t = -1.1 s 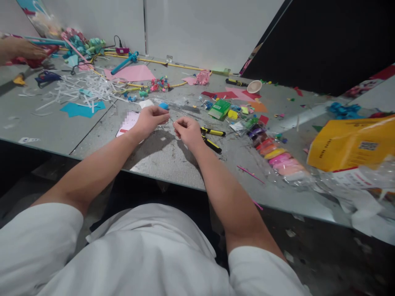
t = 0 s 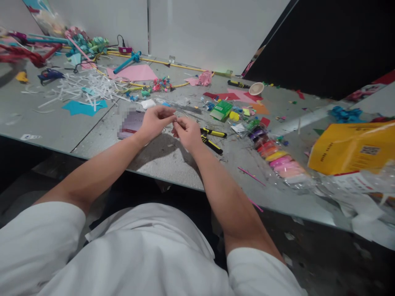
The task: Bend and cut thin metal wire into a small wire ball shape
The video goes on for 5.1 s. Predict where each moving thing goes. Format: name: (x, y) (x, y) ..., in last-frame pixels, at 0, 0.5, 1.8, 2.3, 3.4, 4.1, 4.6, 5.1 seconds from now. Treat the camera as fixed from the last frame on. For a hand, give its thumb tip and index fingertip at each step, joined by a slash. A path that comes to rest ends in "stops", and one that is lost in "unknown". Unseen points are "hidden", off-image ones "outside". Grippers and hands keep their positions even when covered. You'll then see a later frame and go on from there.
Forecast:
left hand: (178, 119)/(174, 113) (174, 123)/(171, 119) (172, 126)/(169, 120) (171, 127)/(172, 121) (172, 124)/(170, 116) (172, 126)/(169, 119) (171, 120)/(164, 114) (172, 123)/(167, 118)
right hand: (170, 122)/(173, 127) (172, 128)/(175, 132) (180, 121)/(183, 123) (172, 126)/(177, 128) (176, 128)/(177, 130) (177, 124)/(180, 125) (188, 112)/(190, 114) (184, 114)/(187, 116)

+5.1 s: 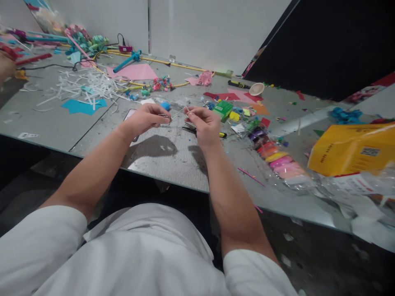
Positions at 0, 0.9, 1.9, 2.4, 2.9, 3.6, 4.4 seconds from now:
small silver wire ball with loose wire end: (165, 120) (168, 125) (169, 126) (167, 126) (166, 125) (166, 131) (168, 131)
left hand: (171, 123)/(167, 117) (167, 130)/(171, 127) (171, 130)/(173, 124) (171, 128)/(172, 121) (173, 128)/(171, 122) (174, 138)/(170, 132) (172, 131)/(172, 129)
right hand: (184, 113)/(187, 116) (177, 115)/(184, 119) (179, 119)/(184, 120) (180, 123)/(183, 123) (176, 127)/(179, 128) (173, 137)/(179, 135) (174, 135)/(179, 134)

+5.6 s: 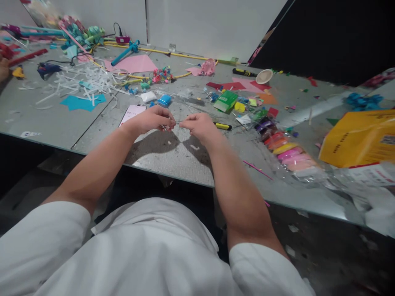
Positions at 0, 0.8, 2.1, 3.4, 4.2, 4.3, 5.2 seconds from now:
left hand: (176, 126)/(173, 127) (170, 126)/(173, 127) (175, 127)/(172, 124) (174, 121)/(169, 116) (174, 123)/(170, 121) (173, 124)/(170, 121) (172, 128)/(171, 127)
right hand: (175, 125)/(182, 127) (174, 124)/(181, 127) (170, 124)/(177, 124) (176, 121)/(177, 120) (176, 119)/(178, 124) (175, 120)/(178, 125) (170, 124)/(181, 127)

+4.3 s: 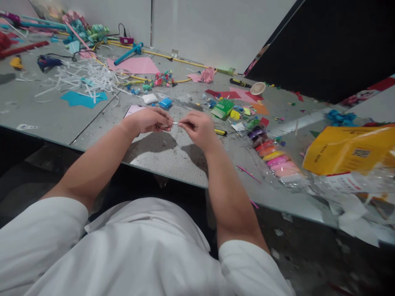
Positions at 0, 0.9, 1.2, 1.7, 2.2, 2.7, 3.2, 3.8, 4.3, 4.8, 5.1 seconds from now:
left hand: (174, 126)/(170, 124) (172, 130)/(171, 129) (174, 125)/(172, 123) (177, 120)/(173, 117) (178, 124)/(172, 120) (182, 122)/(175, 118) (179, 113)/(175, 118) (179, 117)/(173, 118) (175, 115)/(171, 117) (178, 116)/(176, 119) (178, 116)/(175, 118)
right hand: (175, 123)/(178, 127) (171, 126)/(180, 130) (172, 116)/(179, 122) (176, 114)/(181, 115) (173, 115)/(184, 120) (174, 109)/(185, 119) (175, 111)/(185, 119) (178, 112)/(181, 118) (187, 106)/(190, 113) (182, 109)/(189, 115) (185, 107)/(191, 114)

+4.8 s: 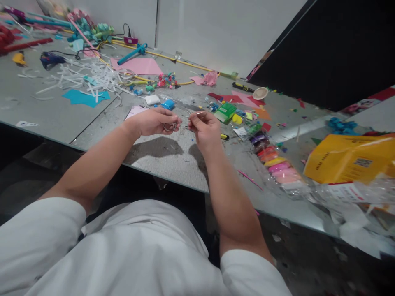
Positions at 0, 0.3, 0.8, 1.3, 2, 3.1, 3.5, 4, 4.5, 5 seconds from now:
left hand: (181, 119)/(178, 122) (181, 118)/(178, 120) (184, 122)/(180, 124) (181, 127)/(172, 121) (180, 124)/(170, 115) (180, 125)/(177, 117) (180, 125)/(177, 117) (181, 126)/(178, 118) (181, 125)/(180, 121) (180, 128)/(179, 123)
right hand: (185, 111)/(192, 118) (189, 110)/(194, 117) (186, 109)/(192, 116) (192, 106)/(197, 116) (187, 110)/(195, 117) (186, 111)/(190, 118) (185, 111)/(189, 118) (185, 111)/(188, 119) (177, 113)/(186, 121) (178, 112)/(187, 121)

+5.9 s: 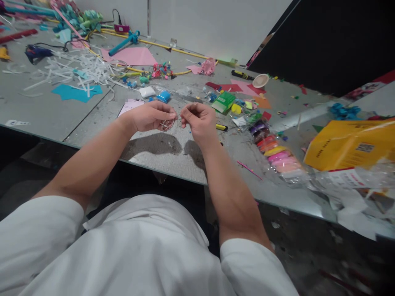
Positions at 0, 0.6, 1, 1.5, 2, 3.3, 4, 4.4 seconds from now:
left hand: (182, 118)/(172, 120) (179, 121)/(171, 122) (177, 118)/(172, 121) (176, 121)/(172, 122) (176, 121)/(173, 123) (176, 126)/(173, 124) (175, 129)/(168, 129) (174, 130)/(167, 130)
right hand: (172, 105)/(182, 115) (172, 109)/(181, 115) (171, 108)/(183, 116) (171, 109)/(183, 117) (167, 112)/(180, 117) (172, 113)/(184, 115) (171, 114)/(180, 116) (182, 126)/(169, 127)

